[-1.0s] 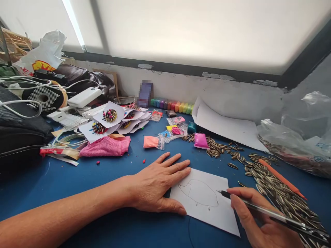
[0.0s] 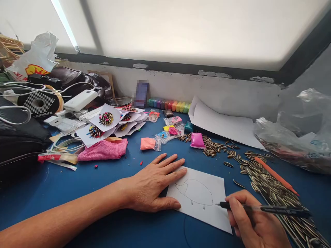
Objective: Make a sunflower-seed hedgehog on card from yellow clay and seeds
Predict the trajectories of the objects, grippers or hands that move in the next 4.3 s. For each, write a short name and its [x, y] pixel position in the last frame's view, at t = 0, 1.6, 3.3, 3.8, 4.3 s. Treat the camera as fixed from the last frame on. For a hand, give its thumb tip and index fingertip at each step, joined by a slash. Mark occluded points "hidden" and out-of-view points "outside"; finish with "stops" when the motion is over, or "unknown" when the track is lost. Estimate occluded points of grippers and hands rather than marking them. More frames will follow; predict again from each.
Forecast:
black pen: [263, 209] [257, 206] hidden [231, 183] [215, 189]

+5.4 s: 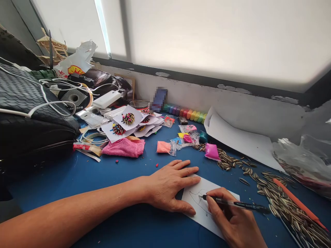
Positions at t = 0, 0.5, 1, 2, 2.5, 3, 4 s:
black pen: [235, 203] [235, 204] [235, 204] [265, 204] [271, 239] [271, 239] hidden
white card with hedgehog drawing: [205, 205] [205, 205] [205, 205] [205, 205] [205, 205] [205, 205] [212, 211]
left hand: [196, 219]/[203, 182] [195, 216]/[203, 182] [193, 216]/[202, 182] [194, 218]/[203, 182] [197, 212]/[204, 183] [189, 189]/[197, 180] [172, 155]/[180, 146]
right hand: [207, 198]/[206, 200] [209, 197]/[206, 199] [208, 198]/[206, 200] [246, 211]/[258, 230] unknown

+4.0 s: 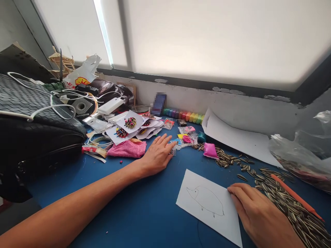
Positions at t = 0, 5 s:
white card with hedgehog drawing: [209, 203] [209, 213]
bag of yellow clay: [182, 136] [221, 183]
left hand: [172, 155]/[179, 146] [224, 184]/[220, 186]

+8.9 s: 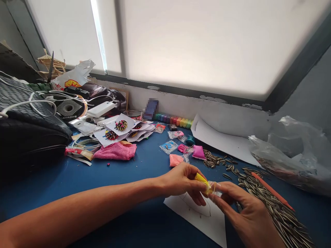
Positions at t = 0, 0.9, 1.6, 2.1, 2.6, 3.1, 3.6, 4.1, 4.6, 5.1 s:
bag of yellow clay: [206, 185] [206, 186] [206, 186] [204, 182] [206, 180] [204, 178] [203, 178] [203, 180] [202, 176] [205, 182]
left hand: [218, 190]/[209, 189] [222, 191]/[206, 182] [224, 194]/[210, 197] [223, 191]/[211, 200] [231, 188]/[213, 197] [225, 190]/[213, 200] [226, 192]/[209, 197] [221, 193]/[211, 194] [214, 188]/[208, 191] [224, 192]/[213, 197]
right hand: [210, 194]/[205, 185] [211, 196]/[203, 190] [211, 197]/[206, 193] [213, 197]/[208, 188] [218, 195]/[212, 190] [215, 199]/[209, 188] [219, 195]/[212, 190] [217, 194]/[210, 190] [214, 192]/[207, 187] [215, 192]/[214, 190]

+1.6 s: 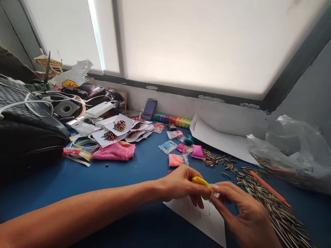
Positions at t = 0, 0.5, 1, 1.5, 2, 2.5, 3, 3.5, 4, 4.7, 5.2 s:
bag of yellow clay: [205, 185] [203, 181] [205, 179] [203, 178] [202, 178] [202, 179] [201, 176] [204, 181] [198, 168] [206, 177] [212, 182]
left hand: [223, 193]/[209, 196] [222, 189]/[211, 199] [230, 187]/[212, 196] [223, 188]/[212, 199] [225, 191]/[208, 196] [220, 192]/[210, 193] [213, 187]/[207, 190] [223, 191]/[212, 196] [214, 169]/[208, 167] [224, 190]/[215, 179] [220, 190]/[216, 182]
right hand: [211, 195]/[206, 192] [212, 196]/[207, 187] [217, 194]/[211, 189] [215, 197]/[208, 187] [218, 194]/[211, 189] [216, 193]/[209, 189] [213, 191]/[206, 186] [215, 191]/[213, 189] [231, 179]/[232, 188] [214, 187]/[216, 199] [224, 181]/[224, 195]

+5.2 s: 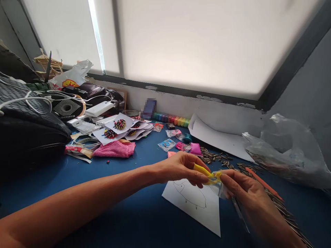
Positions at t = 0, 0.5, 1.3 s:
bag of yellow clay: [208, 175] [192, 154] [164, 141]
left hand: [215, 181]/[212, 176] [194, 142]/[191, 154] [184, 179]/[181, 177]
right hand: [220, 174]/[220, 187] [224, 168]/[219, 177] [215, 176]/[213, 174]

